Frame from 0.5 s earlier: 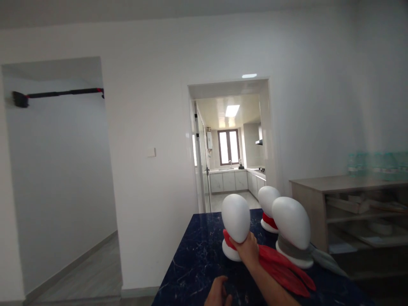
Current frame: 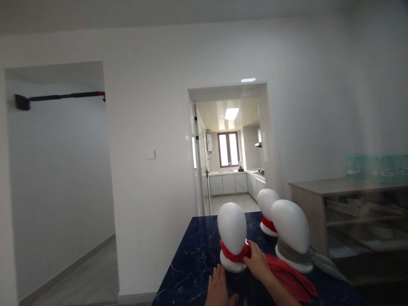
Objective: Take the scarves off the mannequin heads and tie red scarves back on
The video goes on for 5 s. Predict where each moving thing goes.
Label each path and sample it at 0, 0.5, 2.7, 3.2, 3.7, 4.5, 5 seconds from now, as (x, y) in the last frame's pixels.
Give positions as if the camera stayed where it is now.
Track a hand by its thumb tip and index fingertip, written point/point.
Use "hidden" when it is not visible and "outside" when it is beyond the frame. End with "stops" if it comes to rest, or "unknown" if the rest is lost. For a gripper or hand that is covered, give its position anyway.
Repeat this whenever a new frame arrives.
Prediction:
white mannequin head: (233, 235) (233, 235) (233, 236) (233, 236) (232, 233) (196, 217) (194, 215)
light red scarf: (249, 253) (248, 255) hidden hidden (259, 290) stops
right hand: (246, 258)/(245, 242) (251, 258)/(246, 252) unknown

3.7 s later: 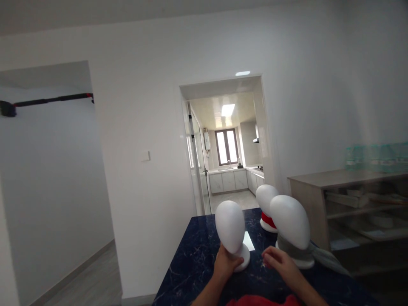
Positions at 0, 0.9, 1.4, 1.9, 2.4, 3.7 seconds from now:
white mannequin head: (231, 232) (194, 217) stops
white mannequin head: (290, 228) (290, 228) (290, 228) (290, 228) (291, 227) (227, 232)
gray scarf: (300, 252) (300, 252) (300, 252) (300, 252) (297, 250) (244, 252)
left hand: (242, 263)/(230, 240) (196, 231)/(190, 224) (198, 233)/(191, 228) (207, 252)/(196, 243) (284, 273)/(268, 234) (231, 273)/(221, 245)
right hand: (265, 257)/(263, 263) (266, 258)/(266, 261) (265, 257)/(265, 260) (291, 238)/(300, 238) (315, 237)/(308, 233) (246, 259)/(237, 243)

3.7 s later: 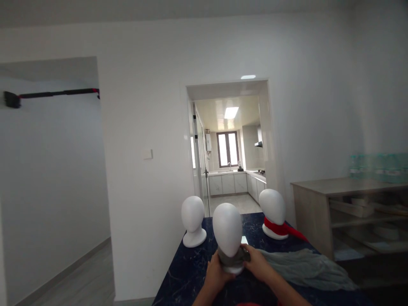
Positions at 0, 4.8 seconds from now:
gray scarf: (245, 257) (270, 301)
right hand: (248, 264)/(239, 247) (313, 261)/(314, 263)

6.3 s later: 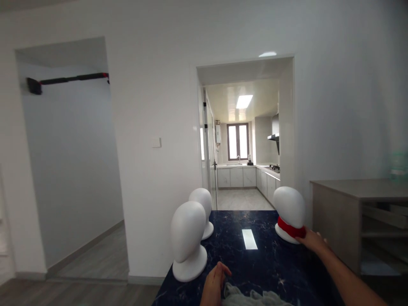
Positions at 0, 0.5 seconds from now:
right hand: (296, 236)/(299, 229) (289, 231)/(291, 235)

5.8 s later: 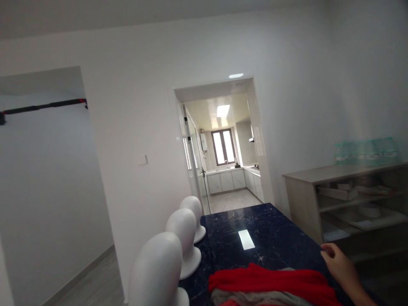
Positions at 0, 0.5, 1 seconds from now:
light red scarf: (231, 303) (231, 303) (275, 276)

